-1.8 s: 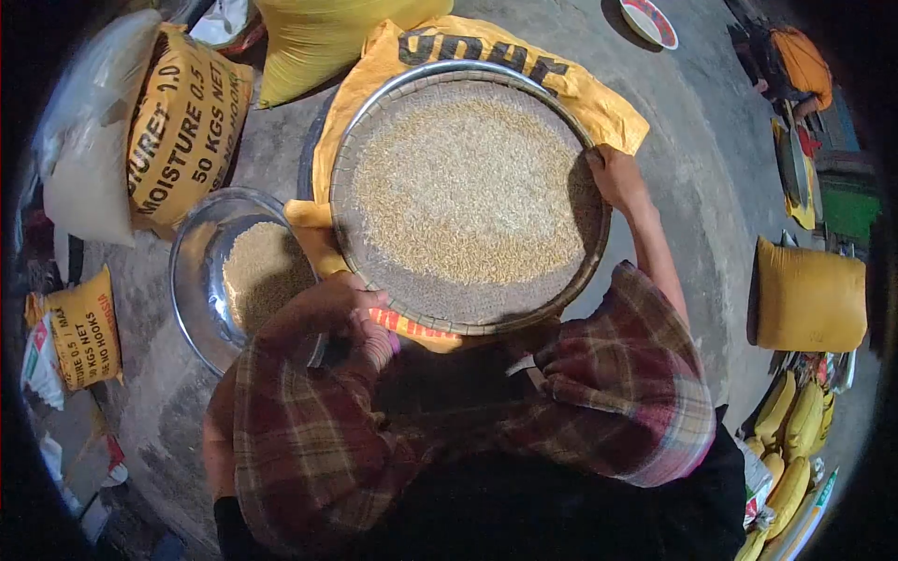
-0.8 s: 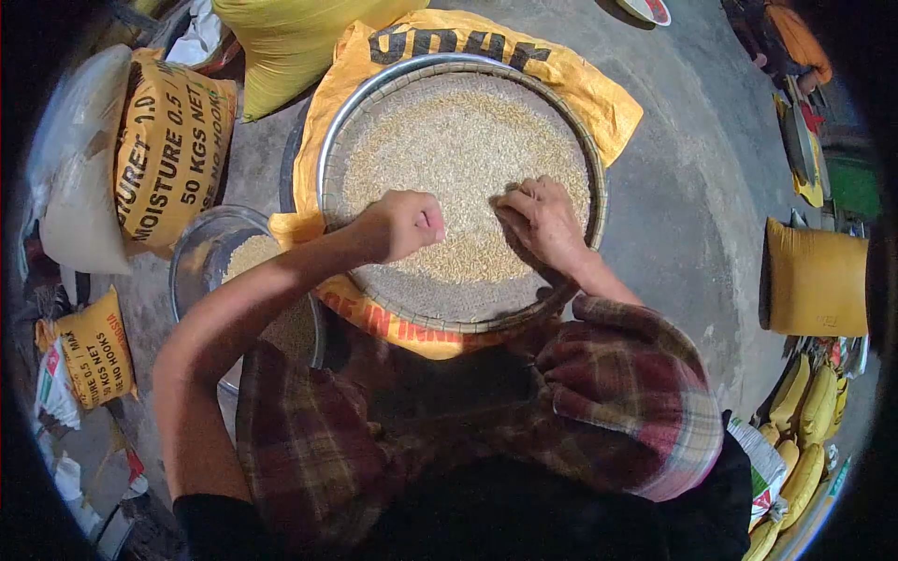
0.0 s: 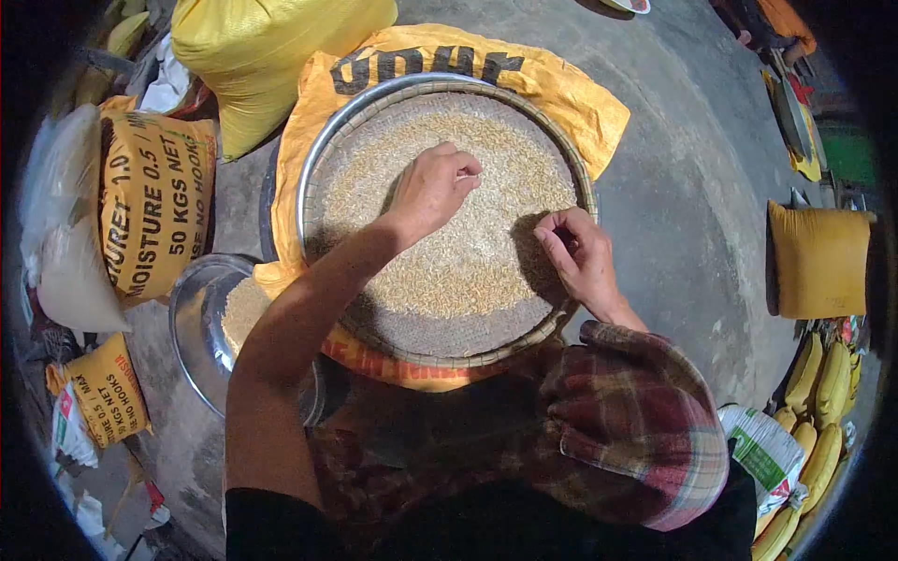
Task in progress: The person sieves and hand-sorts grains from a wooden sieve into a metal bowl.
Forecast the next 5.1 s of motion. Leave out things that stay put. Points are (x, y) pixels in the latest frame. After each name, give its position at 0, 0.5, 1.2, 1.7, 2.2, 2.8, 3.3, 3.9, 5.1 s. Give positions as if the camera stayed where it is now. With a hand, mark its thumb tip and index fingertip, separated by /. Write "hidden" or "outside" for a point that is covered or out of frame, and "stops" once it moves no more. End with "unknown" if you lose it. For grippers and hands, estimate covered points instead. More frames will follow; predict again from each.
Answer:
left hand: (478, 180)/(471, 177) (460, 182)/(455, 177) (466, 126)/(460, 123) (448, 128)/(446, 125) (444, 128)/(434, 123) (413, 121)/(411, 120) (431, 126)/(416, 128) (324, 220)/(327, 215) (338, 238)/(339, 233)
right hand: (544, 235)/(550, 230) (564, 222)/(566, 225) (507, 144)/(511, 132) (513, 130)/(521, 130) (486, 128)/(488, 123) (474, 118)/(476, 113) (474, 115)/(477, 119) (415, 144)/(407, 144) (367, 277)/(356, 265)

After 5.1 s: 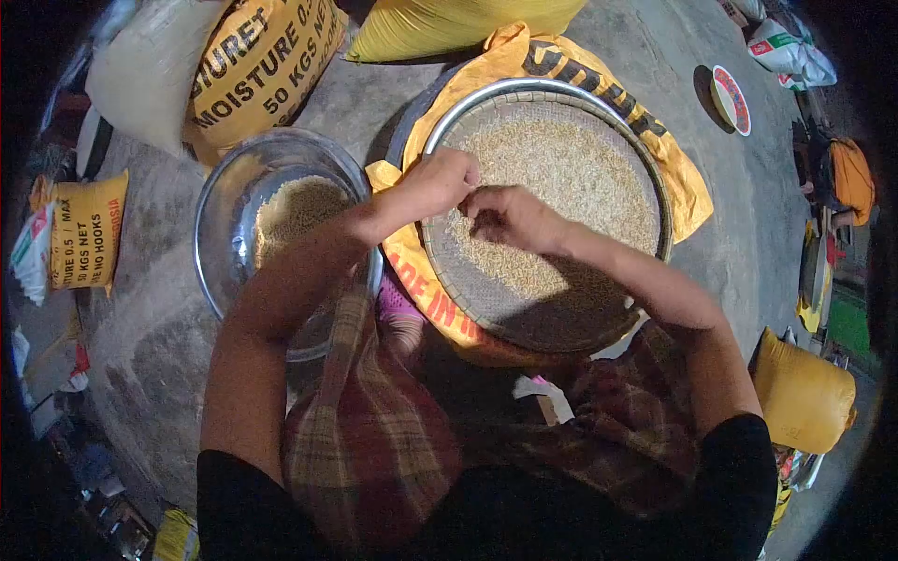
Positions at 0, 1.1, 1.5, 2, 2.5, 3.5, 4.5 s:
left hand: (468, 184)/(469, 181) (482, 221)/(474, 220) (473, 233)/(477, 231) (478, 252)/(474, 242) (486, 197)/(478, 187) (501, 265)/(500, 254) (519, 255)/(516, 249)
right hand: (481, 232)/(477, 216) (531, 235)/(533, 235) (492, 246)/(488, 235) (540, 276)/(542, 269) (566, 274)/(564, 266) (549, 274)/(550, 268) (550, 269)/(553, 260)

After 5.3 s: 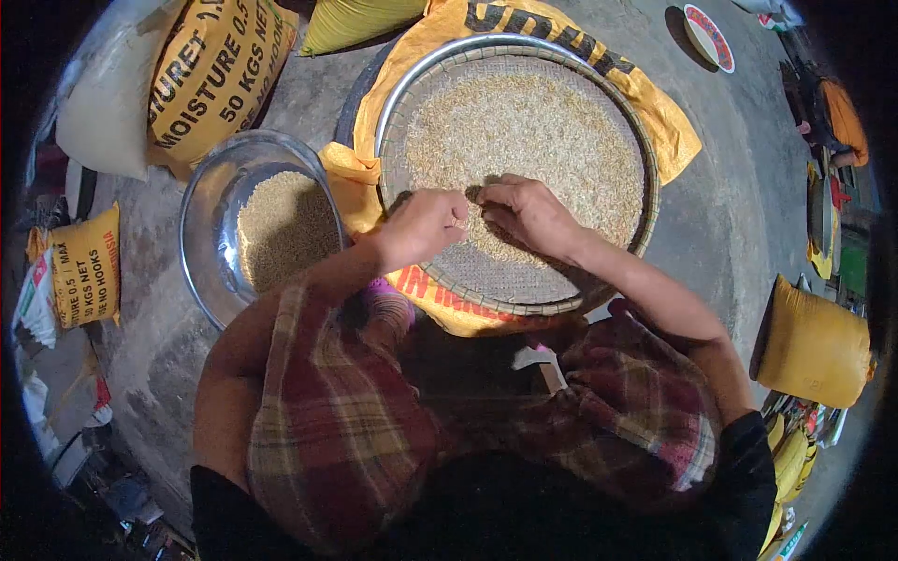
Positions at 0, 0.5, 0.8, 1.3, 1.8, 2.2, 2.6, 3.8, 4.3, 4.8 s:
left hand: (460, 230)/(456, 220) (464, 206)/(458, 200) (474, 207)/(471, 200) (450, 219)/(447, 213) (464, 204)/(460, 197) (442, 218)/(439, 210) (439, 202)/(438, 203) (430, 193)/(424, 190) (460, 217)/(464, 208) (511, 196)/(532, 209)
right hand: (493, 213)/(486, 201) (511, 215)/(507, 207) (511, 219)/(505, 209) (502, 210)/(496, 201) (495, 204)/(492, 196) (512, 212)/(515, 211) (520, 211)/(520, 206) (491, 210)/(493, 205) (622, 145)/(624, 138) (536, 227)/(532, 202)

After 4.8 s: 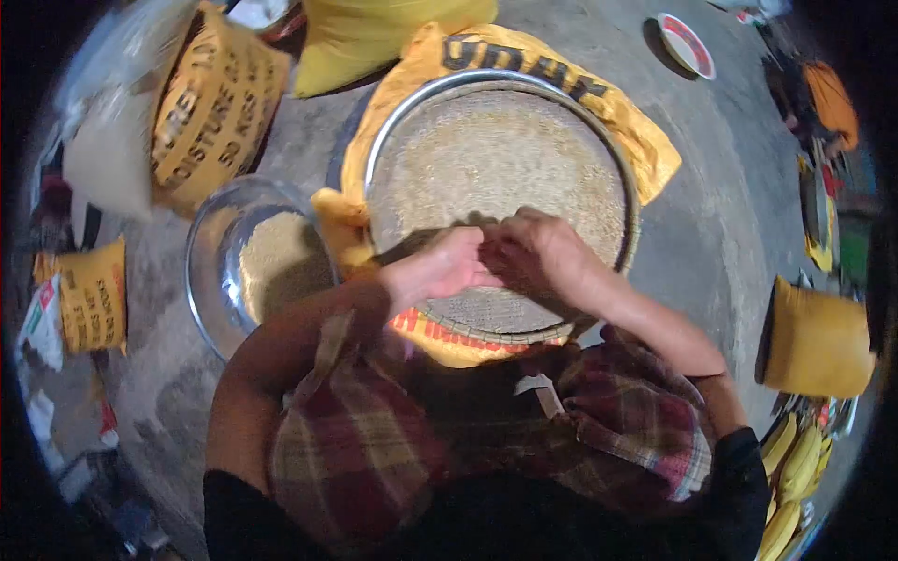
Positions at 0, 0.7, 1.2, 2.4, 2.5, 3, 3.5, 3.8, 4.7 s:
left hand: (490, 231)/(511, 242) (285, 272)/(291, 268) (432, 267)/(434, 258) (466, 262)/(464, 259) (458, 259)/(456, 249) (460, 261)/(452, 258) (456, 250)/(456, 245) (464, 244)/(465, 237) (464, 266)/(464, 262)
right hand: (509, 262)/(505, 238) (572, 211)/(574, 205) (488, 281)/(477, 266) (520, 259)/(519, 255) (524, 257)/(526, 254) (494, 276)/(489, 268) (498, 248)/(496, 245) (499, 251)/(498, 245) (530, 259)/(532, 252)

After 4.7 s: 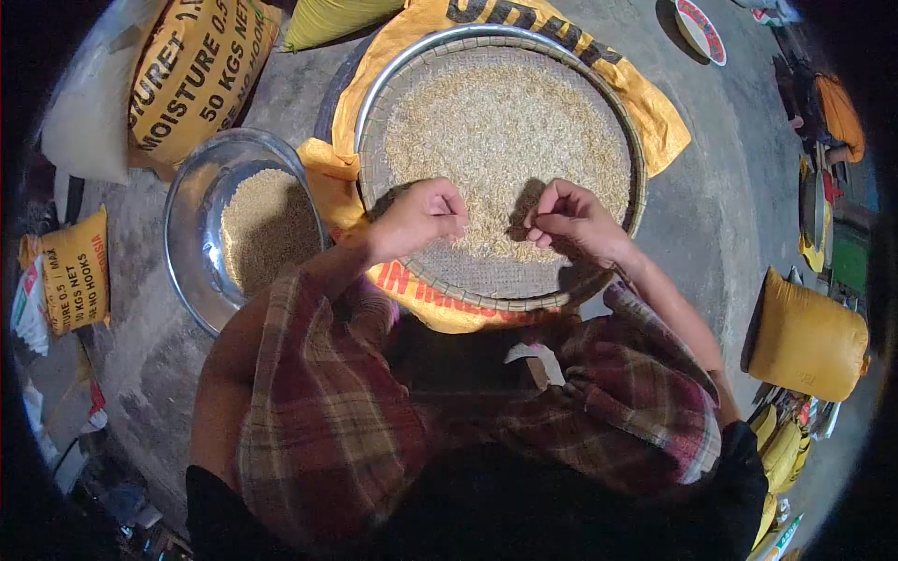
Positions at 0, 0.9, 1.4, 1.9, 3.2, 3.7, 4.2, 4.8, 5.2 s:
left hand: (462, 226)/(462, 221) (486, 219)/(506, 233) (298, 221)/(301, 224) (426, 193)/(424, 183) (525, 235)/(522, 230) (533, 251)/(534, 238) (521, 238)/(518, 234) (519, 256)/(518, 245) (513, 246)/(515, 239)
right hand: (534, 221)/(536, 215) (495, 270)/(482, 257) (628, 183)/(624, 171) (624, 185)/(620, 185) (582, 242)/(582, 236) (558, 252)/(555, 235) (552, 253)/(553, 237) (553, 246)/(551, 231) (570, 230)/(569, 229)

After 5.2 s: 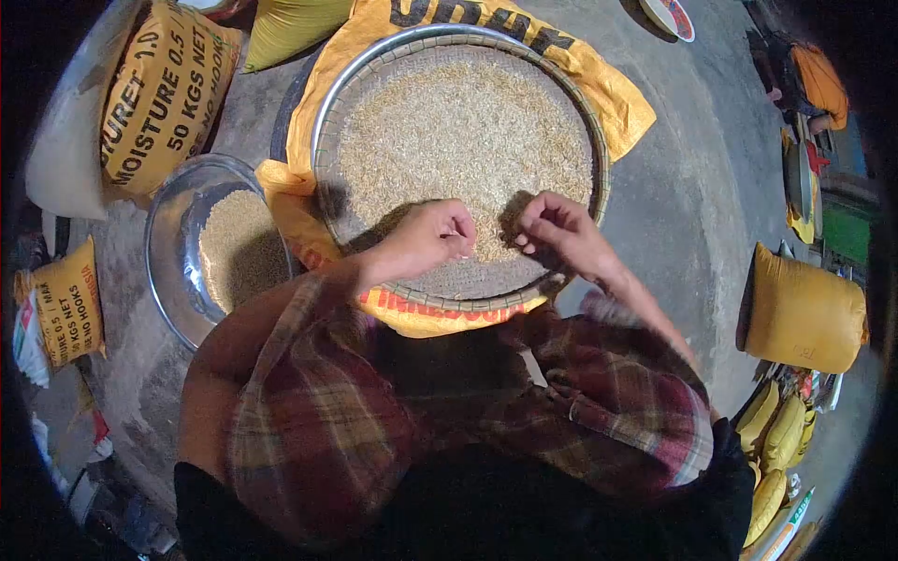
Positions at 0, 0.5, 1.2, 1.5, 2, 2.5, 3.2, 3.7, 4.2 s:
left hand: (470, 245)/(471, 239) (468, 233)/(467, 227) (457, 245)/(455, 236) (452, 241)/(448, 237) (464, 241)/(466, 228) (453, 243)/(447, 235) (409, 204)/(429, 216) (231, 254)/(228, 248) (357, 89)/(350, 94)
right hand: (527, 223)/(526, 223) (518, 237)/(520, 234) (498, 237)/(497, 225) (493, 238)/(487, 223) (495, 246)/(490, 232) (473, 230)/(468, 220) (444, 246)/(426, 222) (538, 92)/(536, 90) (523, 78)/(528, 74)

